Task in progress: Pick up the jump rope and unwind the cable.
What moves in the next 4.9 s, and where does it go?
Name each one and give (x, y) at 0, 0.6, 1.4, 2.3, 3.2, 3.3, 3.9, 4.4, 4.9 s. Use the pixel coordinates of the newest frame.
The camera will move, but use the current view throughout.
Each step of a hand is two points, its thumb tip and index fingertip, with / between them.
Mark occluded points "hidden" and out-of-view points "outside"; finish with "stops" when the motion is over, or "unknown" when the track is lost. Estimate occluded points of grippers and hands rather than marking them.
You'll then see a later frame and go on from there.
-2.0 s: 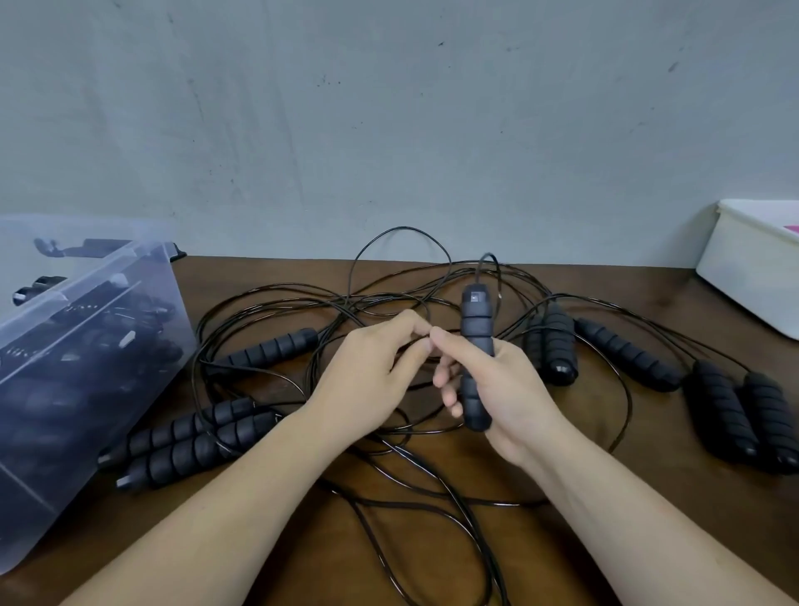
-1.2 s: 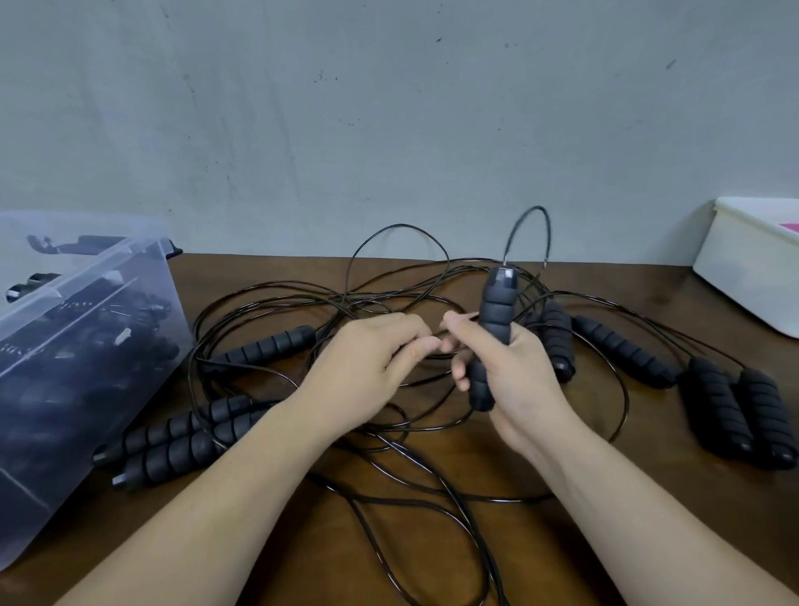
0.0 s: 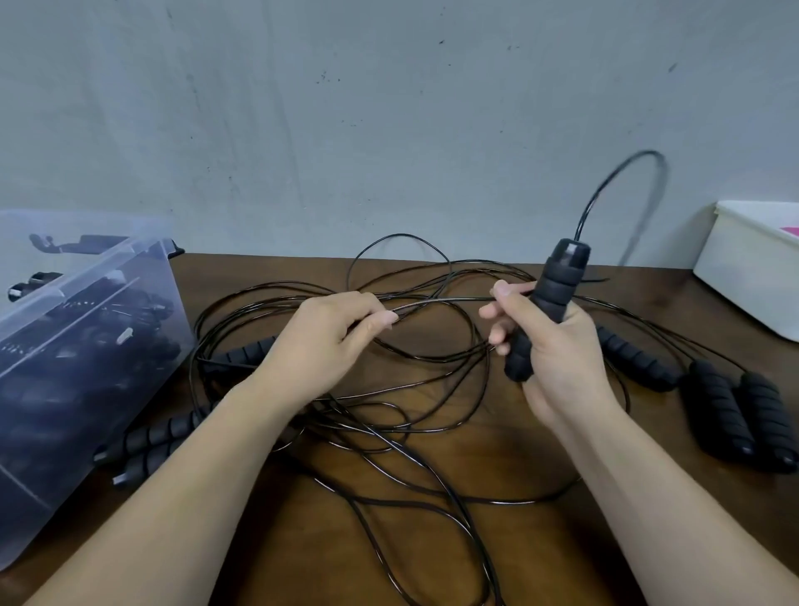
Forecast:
black jump rope with foam handles: (548, 306) (518, 319) (517, 322) (508, 328) (481, 338) (492, 333) (482, 337) (535, 315) (514, 322)
left hand: (388, 315)/(388, 331) (421, 336)/(416, 343) (402, 315)/(400, 327) (411, 324)/(413, 332) (427, 338)/(420, 349) (427, 338)/(422, 347) (428, 339)/(415, 354) (397, 313)/(399, 322) (421, 329)/(414, 339)
right hand: (503, 291)/(501, 296) (471, 312)/(479, 324) (470, 313)/(468, 317) (467, 312)/(461, 317) (441, 336)/(440, 340) (450, 328)/(450, 334) (441, 334)/(440, 337) (490, 300)/(488, 303) (469, 315)/(471, 325)

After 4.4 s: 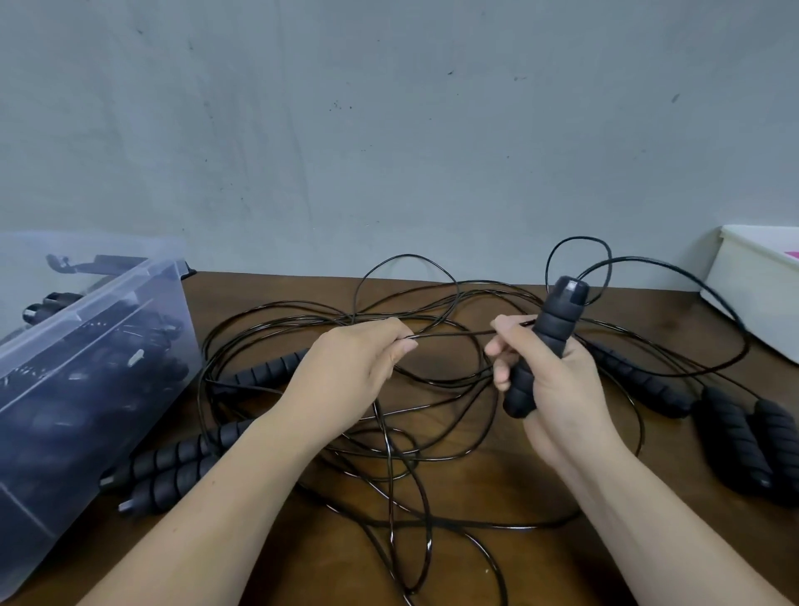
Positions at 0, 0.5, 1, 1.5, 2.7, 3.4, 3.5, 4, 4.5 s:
black jump rope with foam handles: (547, 342) (526, 349) (575, 331) (493, 367) (495, 367) (555, 340) stops
left hand: (408, 339)/(410, 347) (433, 355)/(425, 364) (390, 357)/(380, 357) (439, 380)/(422, 390) (438, 378)/(415, 404) (373, 346)/(385, 343) (353, 354)/(373, 350) (413, 342)/(395, 363) (352, 323)/(372, 293)
right hand: (502, 326)/(499, 329) (481, 341)/(483, 352) (524, 318)/(531, 324) (454, 356)/(452, 361) (454, 359)/(458, 374) (516, 318)/(513, 327) (517, 318)/(514, 327) (528, 315)/(525, 329) (520, 319)/(519, 327)

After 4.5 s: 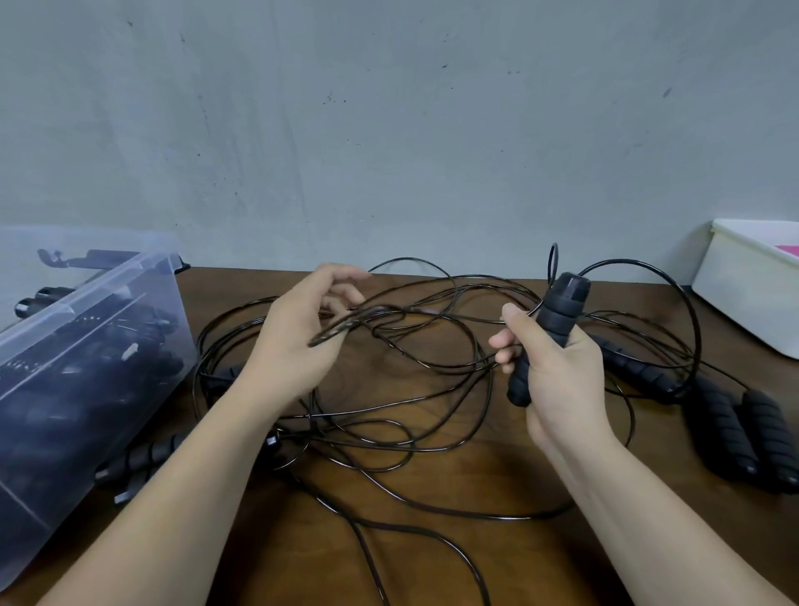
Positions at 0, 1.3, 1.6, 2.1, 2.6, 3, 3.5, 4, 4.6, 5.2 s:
black jump rope with foam handles: (549, 335) (562, 329) (509, 352) (472, 382) (487, 368) (502, 359) (530, 347) (545, 338) (523, 353) (500, 361)
left hand: (347, 316)/(366, 286) (420, 353)/(419, 376) (419, 341)/(424, 362) (363, 295)/(378, 319) (432, 350)/(427, 370) (448, 376)/(429, 397) (432, 365)/(421, 384) (402, 341)/(395, 358) (410, 351)/(398, 378) (422, 341)/(415, 360)
right hand: (513, 311)/(511, 319) (521, 304)/(523, 313) (477, 321)/(466, 335) (434, 347)/(427, 384) (448, 345)/(442, 357) (467, 333)/(459, 336) (492, 322)/(486, 327) (518, 296)/(500, 312) (481, 331)/(477, 339) (464, 332)/(456, 339)

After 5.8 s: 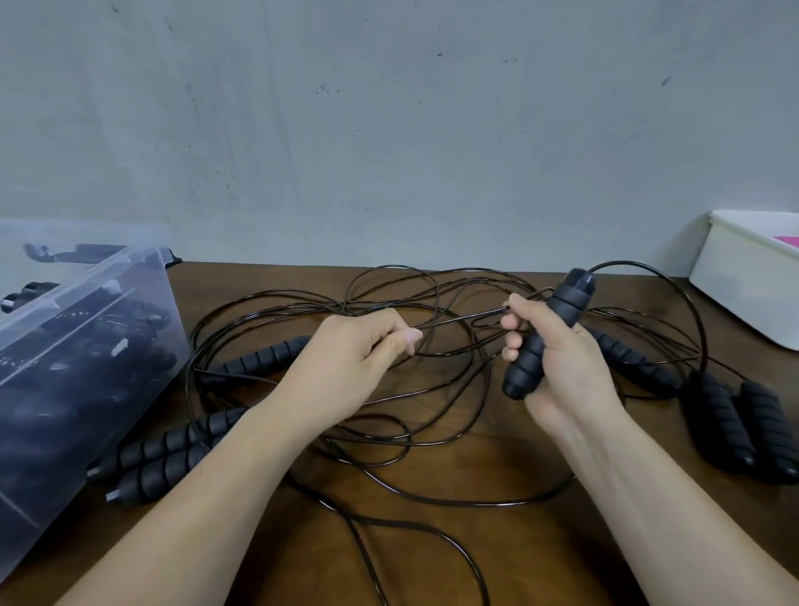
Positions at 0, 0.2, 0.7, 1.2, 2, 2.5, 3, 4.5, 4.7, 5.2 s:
black jump rope with foam handles: (549, 330) (521, 340) (531, 335) (487, 358) (488, 355) (533, 333) (526, 334) (480, 358) (484, 356) (544, 330)
left hand: (411, 331)/(406, 353) (410, 330)/(411, 350) (421, 342)/(412, 362) (439, 361)/(426, 376) (431, 350)/(419, 367) (413, 335)/(406, 356) (422, 342)/(417, 359) (423, 354)/(408, 369) (429, 357)/(408, 374) (406, 328)/(405, 344)
right hand: (510, 303)/(515, 312) (483, 310)/(471, 318) (492, 311)/(487, 313) (447, 337)/(445, 347) (446, 338)/(443, 345) (497, 301)/(487, 308) (483, 315)/(483, 319) (438, 344)/(437, 342) (442, 341)/(441, 343) (509, 295)/(497, 298)

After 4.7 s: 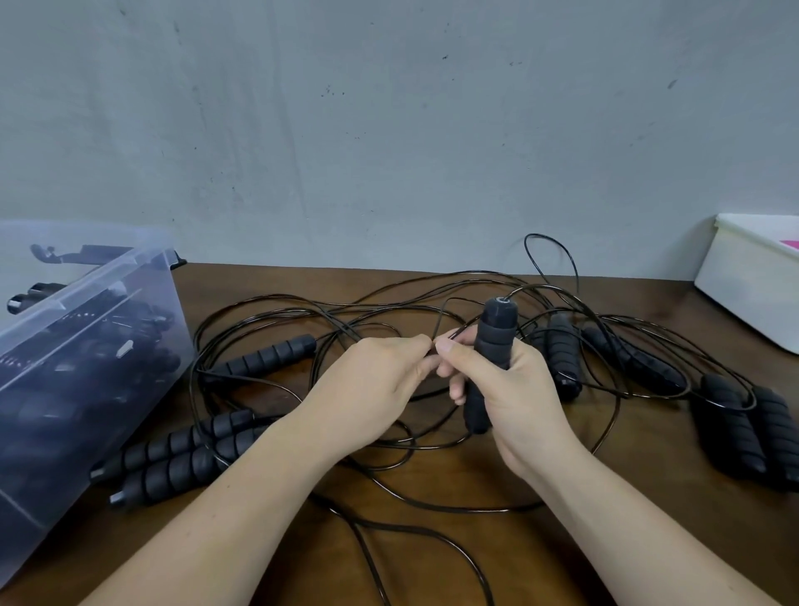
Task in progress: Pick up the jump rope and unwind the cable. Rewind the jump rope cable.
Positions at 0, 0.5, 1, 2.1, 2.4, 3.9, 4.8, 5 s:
black jump rope with foam handles: (489, 360) (550, 334) (500, 356) (513, 350) (510, 350) (466, 386) (433, 384) (432, 374)
left hand: (434, 360)/(413, 378) (411, 331)/(410, 347) (431, 357)/(416, 375) (426, 349)/(419, 365) (431, 358)/(419, 372) (400, 309)/(398, 350) (409, 310)/(426, 323) (407, 307)/(422, 319)
right hand: (447, 344)/(446, 346) (515, 298)/(502, 301) (457, 340)/(458, 343) (470, 328)/(473, 334) (466, 331)/(475, 339) (435, 344)/(434, 370) (442, 344)/(428, 343) (400, 396)/(421, 326)

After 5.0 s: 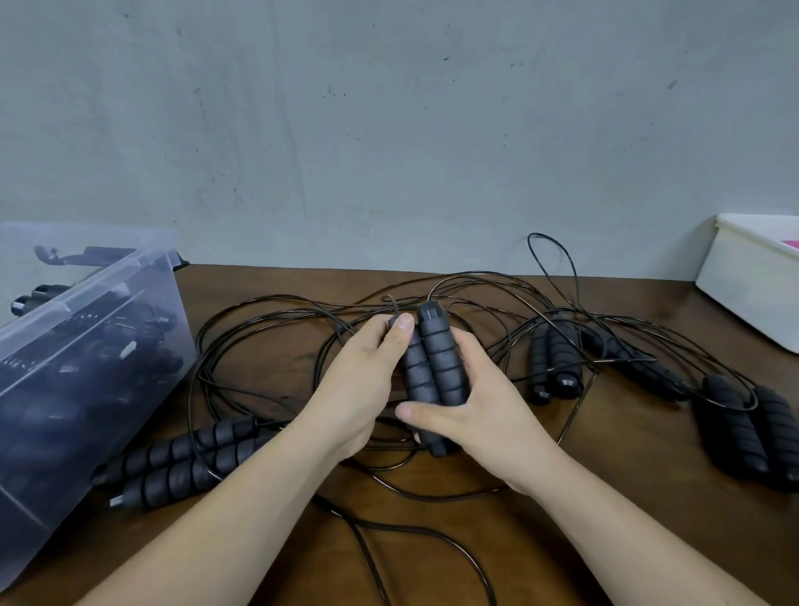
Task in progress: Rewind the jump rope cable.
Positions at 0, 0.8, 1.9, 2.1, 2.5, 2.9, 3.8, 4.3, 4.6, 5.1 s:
black jump rope with foam handles: (434, 375) (443, 362) (471, 175) (453, 177) (452, 171) (467, 185) (420, 171) (420, 192) (479, 126) (403, 278)
left hand: (408, 308)/(424, 320) (406, 289)/(419, 278) (397, 185)/(400, 146) (353, 140)/(372, 141) (361, 119)/(381, 144) (375, 132)/(396, 160) unknown
right hand: (402, 397)/(423, 327) (440, 415)/(417, 352) (485, 236)/(449, 162) (464, 238)/(430, 171) (468, 236)/(427, 169) (480, 245)/(444, 180) (440, 240)/(413, 188) (434, 253)/(419, 170) (475, 199)/(482, 102) (442, 332)/(414, 274)

